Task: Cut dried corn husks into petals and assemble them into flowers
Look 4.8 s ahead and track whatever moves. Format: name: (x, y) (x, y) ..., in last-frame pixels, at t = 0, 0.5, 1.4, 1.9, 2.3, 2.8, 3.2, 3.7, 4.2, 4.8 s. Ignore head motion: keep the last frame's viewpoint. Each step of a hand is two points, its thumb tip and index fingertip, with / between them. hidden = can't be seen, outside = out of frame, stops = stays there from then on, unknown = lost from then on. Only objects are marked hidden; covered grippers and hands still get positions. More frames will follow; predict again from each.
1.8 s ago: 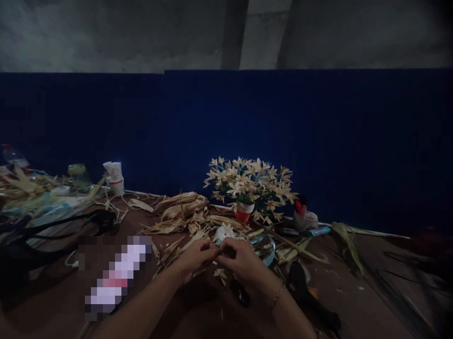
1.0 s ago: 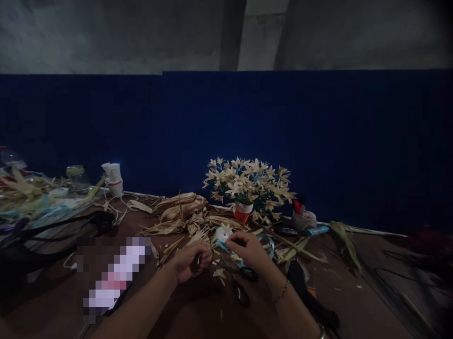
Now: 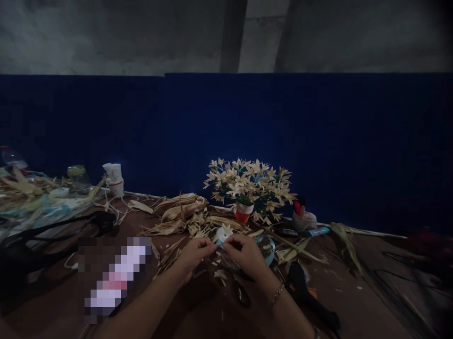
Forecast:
left hand: (217, 246)/(214, 251) (210, 238)/(211, 242) (217, 245)/(215, 248) (215, 247)/(213, 251) (217, 246)/(214, 251) (217, 245)/(215, 249) (217, 247)/(214, 251) (221, 250)/(219, 254) stops
right hand: (225, 244)/(224, 249) (214, 251)/(215, 258) (221, 243)/(217, 244) (226, 246)/(221, 246) (220, 244)/(218, 244) (219, 245)/(220, 246) (220, 246)/(218, 242) (221, 240)/(225, 244) (220, 239)/(229, 247) (220, 240)/(227, 248)

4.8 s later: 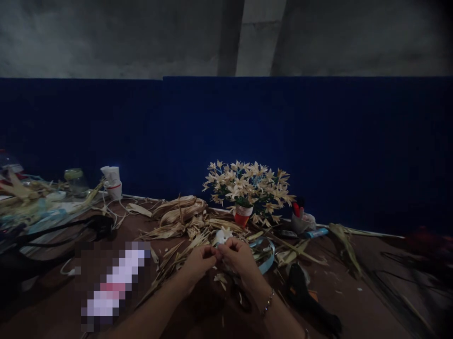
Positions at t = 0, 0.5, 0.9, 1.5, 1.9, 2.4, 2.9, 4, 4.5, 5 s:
black hot glue gun: (303, 296) (303, 296) (303, 296) (306, 290) (307, 287) (243, 274) (243, 273) (245, 274) (253, 269) (305, 287)
thin dark flower stem: (216, 251) (216, 252) (216, 252) (221, 256) (219, 255) (216, 255) (217, 256) (217, 256) (216, 252) (208, 243)
left hand: (222, 255)/(219, 259) (222, 255)/(219, 260) (223, 257)/(221, 259) (223, 258)/(221, 262) (220, 255)/(220, 258) (217, 256)/(218, 260) (218, 257)/(219, 263) (217, 258)/(218, 262) (215, 254)/(216, 259) (206, 243)/(207, 247)
right hand: (219, 243)/(227, 252) (219, 245)/(225, 254) (221, 242)/(228, 252) (269, 257)/(264, 249) (308, 290)/(305, 276) (237, 273)/(238, 270) (239, 272)/(241, 278) (239, 272)/(243, 281) (247, 279)/(247, 276) (316, 297)/(312, 287)

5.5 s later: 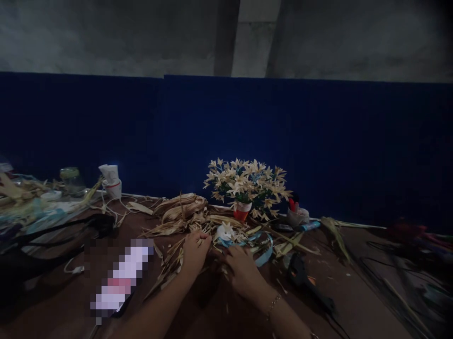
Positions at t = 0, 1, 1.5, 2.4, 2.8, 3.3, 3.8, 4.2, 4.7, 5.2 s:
thin dark flower stem: (210, 238) (222, 248) (220, 250) (226, 253) (223, 250) (220, 248) (225, 251) stops
left hand: (208, 238)/(209, 240) (222, 247)/(222, 250) (221, 249)/(222, 252) (225, 253)/(226, 256) (223, 255)/(227, 259) (222, 247)/(220, 250) (225, 250)/(222, 251) (227, 251)/(225, 255) (226, 251)/(224, 257) (228, 256)/(226, 260)
right hand: (228, 265)/(223, 264) (229, 259)/(231, 250) (230, 264)/(227, 255) (228, 254)/(230, 258) (229, 257)/(231, 262) (232, 255)/(227, 250) (232, 252)/(231, 254) (231, 253)/(231, 258) (237, 255)/(235, 245) (237, 251)/(236, 254)

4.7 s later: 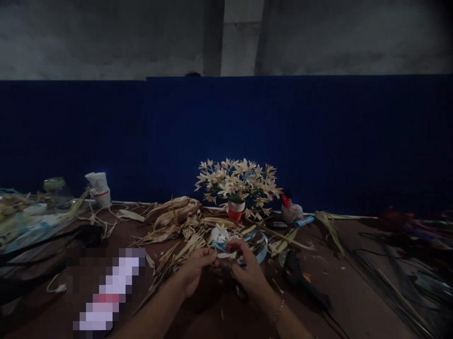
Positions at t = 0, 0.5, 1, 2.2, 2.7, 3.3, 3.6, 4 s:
left hand: (218, 255)/(217, 261) (221, 260)/(219, 264) (215, 263)/(221, 267) (221, 263)/(221, 266) (222, 261)/(223, 254) (218, 265)/(223, 266) (218, 265)/(222, 266) (217, 268)/(221, 271)
right hand: (230, 258)/(227, 247) (230, 254)/(229, 257) (228, 256)/(228, 260) (233, 248)/(229, 241) (230, 249)/(229, 252) (229, 251)/(229, 257) (229, 252)/(230, 259) (228, 252)/(231, 261)

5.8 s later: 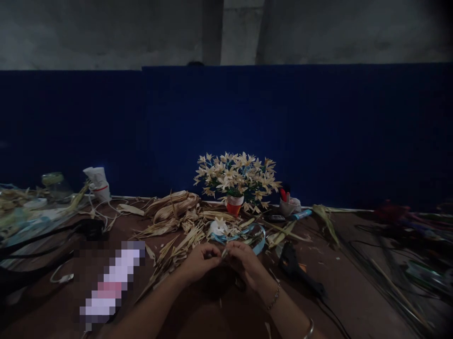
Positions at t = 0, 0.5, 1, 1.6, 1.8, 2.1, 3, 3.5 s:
black hot glue gun: (294, 268) (294, 268) (294, 268) (294, 268) (294, 268) (294, 268) (265, 241) (228, 253)
thin dark flower stem: (220, 256) (219, 253) (218, 251) (217, 249) (219, 252) (219, 253) (211, 242) (210, 240)
left hand: (222, 259)/(221, 259) (221, 255)/(221, 256) (218, 251)/(221, 252) (217, 249)/(221, 250) (219, 254)/(220, 254) (221, 254)/(221, 254) (212, 240)/(210, 241) (212, 238)/(211, 243)
right hand: (227, 252)/(228, 253) (227, 248)/(230, 250) (226, 248)/(230, 249) (228, 247)/(231, 247) (228, 247)/(230, 249) (227, 246)/(225, 247) (258, 246)/(260, 237) (225, 255)/(226, 255)

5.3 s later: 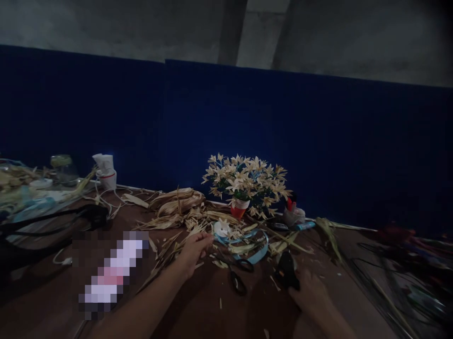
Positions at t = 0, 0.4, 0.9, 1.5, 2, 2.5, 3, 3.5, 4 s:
thin dark flower stem: (212, 238) (209, 238) (210, 239) (213, 242) (215, 249) (218, 250) stops
left hand: (214, 237)/(212, 240) (212, 236)/(210, 238) (213, 238)/(212, 239) (215, 241)/(213, 244) (217, 253)/(218, 252) (223, 254)/(222, 252) (223, 253)/(222, 255) (221, 252)/(221, 253) (223, 255)/(224, 256)

